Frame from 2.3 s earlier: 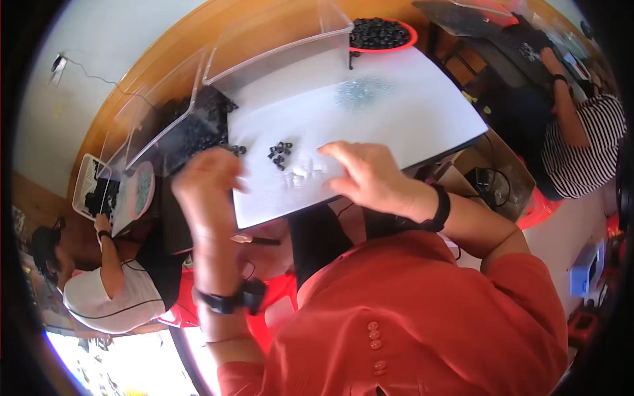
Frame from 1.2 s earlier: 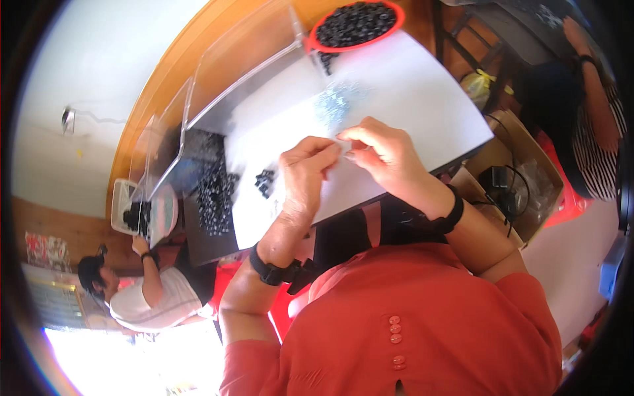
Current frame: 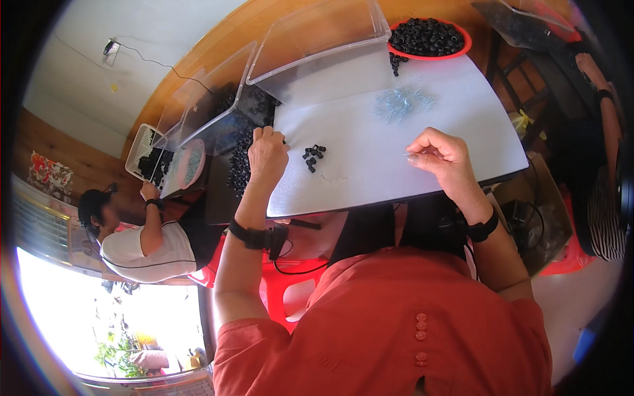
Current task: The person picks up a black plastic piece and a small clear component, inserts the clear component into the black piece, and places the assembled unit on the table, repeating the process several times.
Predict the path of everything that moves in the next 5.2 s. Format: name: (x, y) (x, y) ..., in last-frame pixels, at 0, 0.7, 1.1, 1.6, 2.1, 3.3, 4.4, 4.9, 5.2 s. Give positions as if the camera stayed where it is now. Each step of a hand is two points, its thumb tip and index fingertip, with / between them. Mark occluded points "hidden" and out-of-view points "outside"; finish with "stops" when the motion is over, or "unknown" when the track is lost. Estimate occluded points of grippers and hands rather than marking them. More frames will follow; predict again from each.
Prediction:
round black plastic cap: (284, 142) (294, 157) (301, 178) (320, 186) (323, 183) (305, 171) (308, 173) (333, 174) (333, 174)
left hand: (283, 147)/(281, 143) (297, 163)/(295, 158) (297, 182)/(298, 174) (314, 188)/(320, 179) (316, 185)/(322, 177) (300, 173)/(305, 165) (303, 177)/(308, 167) (328, 177)/(333, 168) (329, 178)/(334, 170)
right hand: (411, 159)/(414, 155) (415, 156)/(415, 152) (364, 172)/(365, 167) (320, 184)/(323, 183) (323, 186)/(329, 184) (336, 142)/(337, 139) (357, 148)/(355, 146) (338, 168)/(341, 162) (330, 172)/(335, 170)

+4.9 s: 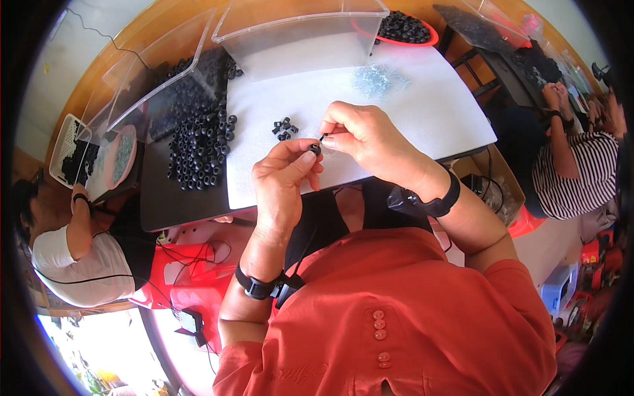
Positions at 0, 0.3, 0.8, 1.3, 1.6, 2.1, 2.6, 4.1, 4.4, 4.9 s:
small black plastic insert: (323, 137) (316, 142) (315, 145) (315, 147) (314, 147) (315, 149) (315, 151) hidden hidden hidden
left hand: (310, 153)/(313, 144) (311, 154)/(313, 146) (308, 153)/(311, 147) (309, 156)/(310, 148) (312, 158)/(312, 149) (307, 156)/(308, 147) (311, 159)/(310, 150) (312, 161)/(320, 162) (313, 161)/(320, 165) (319, 168)/(321, 167)
right hand: (327, 140)/(332, 133) (321, 144)/(326, 141) (312, 147)/(322, 146) (322, 149)/(324, 145) (319, 148)/(328, 146) (313, 148)/(323, 149) (322, 152)/(327, 148) (316, 170)/(329, 156) (311, 174)/(320, 160) (323, 177)/(329, 158)

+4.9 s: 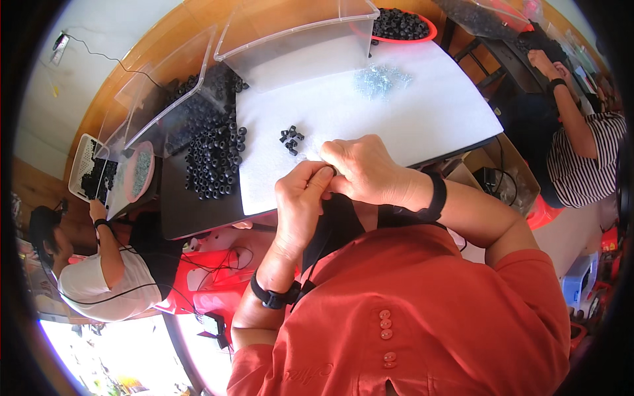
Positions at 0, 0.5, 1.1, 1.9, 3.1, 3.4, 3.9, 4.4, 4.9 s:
round black plastic cap: hidden hidden hidden hidden hidden (235, 154) (271, 168) (269, 172) (304, 166)
left hand: (324, 171)/(326, 169) (334, 174)/(339, 163) (340, 171)/(343, 157) (341, 163)/(340, 161) (229, 155)/(225, 146) (236, 158)/(234, 154) (271, 173)/(269, 168) (267, 177)/(268, 165) (303, 173)/(303, 159)
right hand: (329, 179)/(333, 161) (349, 162)/(349, 156) (353, 161)/(346, 151) (354, 151)/(352, 149) (390, 101)/(388, 102) (393, 106)/(391, 107) (402, 112)/(398, 111) (357, 134)/(351, 130) (302, 153)/(295, 151)

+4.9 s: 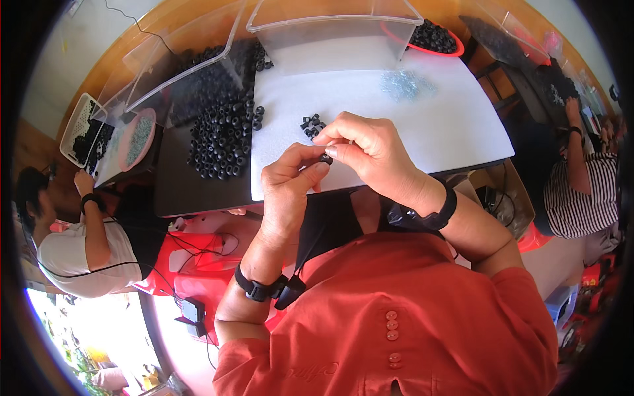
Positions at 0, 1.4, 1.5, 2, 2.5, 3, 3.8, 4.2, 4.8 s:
round black plastic cap: (326, 158) (314, 149) (312, 149) (315, 153) (312, 156) (314, 155) (318, 120) (316, 124) (335, 144)
small black plastic insert: hidden hidden hidden hidden (356, 132) hidden hidden hidden (337, 131)
left hand: (323, 166)/(325, 152) (311, 153)/(315, 143) (310, 152)/(314, 142) (312, 158)/(315, 148) (310, 158)/(313, 149) (311, 159)/(315, 148) (311, 121)/(318, 114) (309, 127)/(316, 119) (328, 145)/(333, 137)
right hand: (331, 144)/(324, 141) (333, 122)/(331, 118) (337, 122)/(335, 120) (341, 154)/(328, 145) (338, 170)/(327, 157) (364, 135)/(362, 132) (331, 187)/(326, 181) (334, 199)/(324, 190) (343, 134)/(340, 129)

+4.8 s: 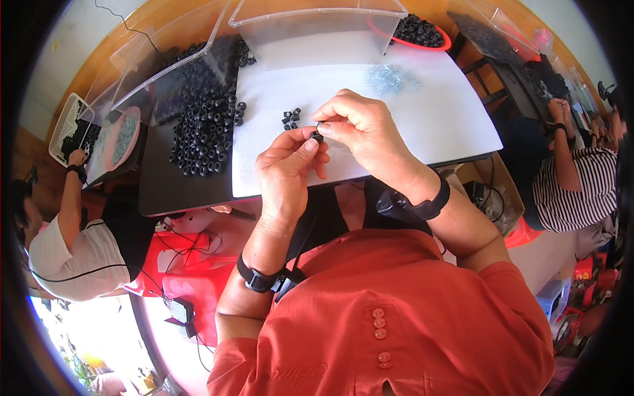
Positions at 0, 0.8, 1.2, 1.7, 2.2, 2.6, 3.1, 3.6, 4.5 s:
round black plastic cap: (317, 138) (318, 136) (315, 138) (317, 137) (324, 142) (324, 145) (324, 147) (328, 149) (336, 157)
small black plastic insert: (319, 125) (320, 129) (321, 132) (323, 135) (325, 138) (326, 140) hidden hidden hidden
left hand: (309, 139)/(315, 132) (311, 139)/(316, 133) (311, 140)/(315, 131) (314, 143)/(317, 137) (321, 145)/(322, 139) (321, 148)/(321, 141) (320, 148)/(320, 142) (322, 147)/(326, 143) (333, 156)/(337, 160)
right hand: (324, 127)/(322, 123) (324, 130)/(319, 126) (318, 129)/(317, 126) (321, 136)/(321, 134) (335, 144)/(339, 140) (336, 144)/(337, 139) (334, 147)/(333, 142) (335, 160)/(331, 143) (331, 166)/(340, 149)

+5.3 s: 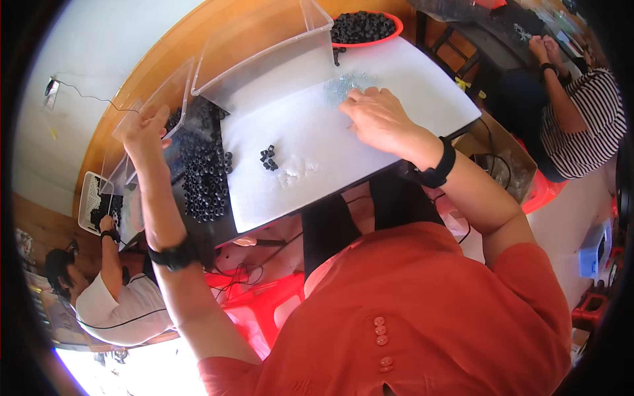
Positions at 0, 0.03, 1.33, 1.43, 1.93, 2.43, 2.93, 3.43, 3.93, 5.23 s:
left hand: (168, 108)/(165, 107) (176, 111)/(171, 109) (292, 177)/(280, 159) (293, 177)/(281, 159) (241, 180)/(232, 168) (255, 159)/(231, 144) (258, 173)/(253, 161) (240, 153)/(239, 141) (243, 146)/(239, 141) (292, 186)/(292, 176)
right hand: (364, 122)/(358, 111) (363, 124)/(356, 116) (321, 122)/(319, 113) (323, 122)/(325, 121) (331, 114)/(324, 115) (325, 117)/(322, 118) (330, 132)/(328, 133) (336, 139)/(336, 138) (346, 144)/(345, 144) (293, 180)/(293, 174)

